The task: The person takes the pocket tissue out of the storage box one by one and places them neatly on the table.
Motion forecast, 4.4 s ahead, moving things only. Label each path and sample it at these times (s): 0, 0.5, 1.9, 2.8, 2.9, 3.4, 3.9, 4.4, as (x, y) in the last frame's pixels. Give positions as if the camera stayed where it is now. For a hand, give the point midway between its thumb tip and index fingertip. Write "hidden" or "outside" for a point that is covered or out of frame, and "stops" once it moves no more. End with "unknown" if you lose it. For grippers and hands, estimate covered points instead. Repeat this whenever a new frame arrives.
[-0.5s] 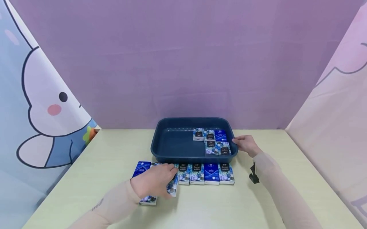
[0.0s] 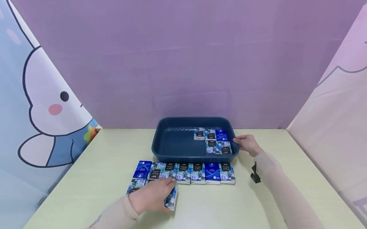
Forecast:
left hand: (173, 198) (172, 199) (168, 195) (167, 195) (167, 195) (173, 188) (193, 151) (201, 128)

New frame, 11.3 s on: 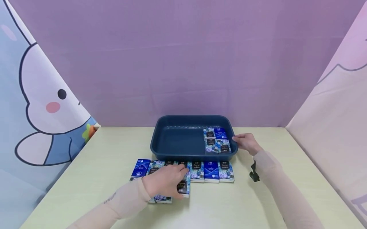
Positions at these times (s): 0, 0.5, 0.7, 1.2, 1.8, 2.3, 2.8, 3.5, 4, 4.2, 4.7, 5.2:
floral pocket tissue pack: (183, 184) (182, 193) (183, 195) (183, 197) (184, 195) (184, 192) stops
left hand: (186, 184) (185, 194) (185, 196) (187, 197) (186, 196) (185, 194) (183, 193) (184, 191) (184, 192) (185, 189) (195, 170) (202, 139)

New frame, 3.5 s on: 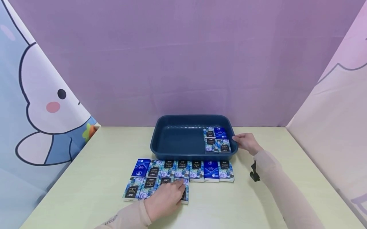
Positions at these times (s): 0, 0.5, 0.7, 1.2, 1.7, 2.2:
left hand: (183, 192) (183, 193) (183, 190) (193, 171) (201, 139) (210, 127)

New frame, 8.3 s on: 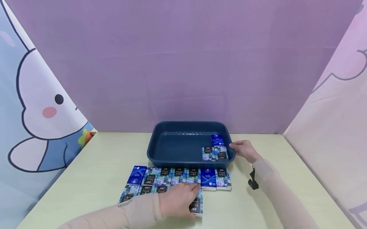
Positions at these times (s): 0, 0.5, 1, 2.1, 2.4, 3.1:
left hand: (198, 203) (198, 207) (197, 206) (195, 204) (195, 204) (201, 169)

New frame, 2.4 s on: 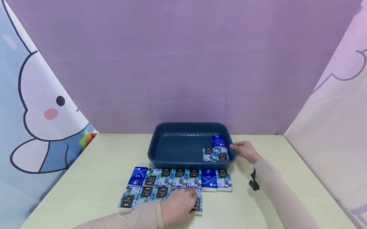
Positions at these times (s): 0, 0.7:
left hand: (196, 205) (202, 170)

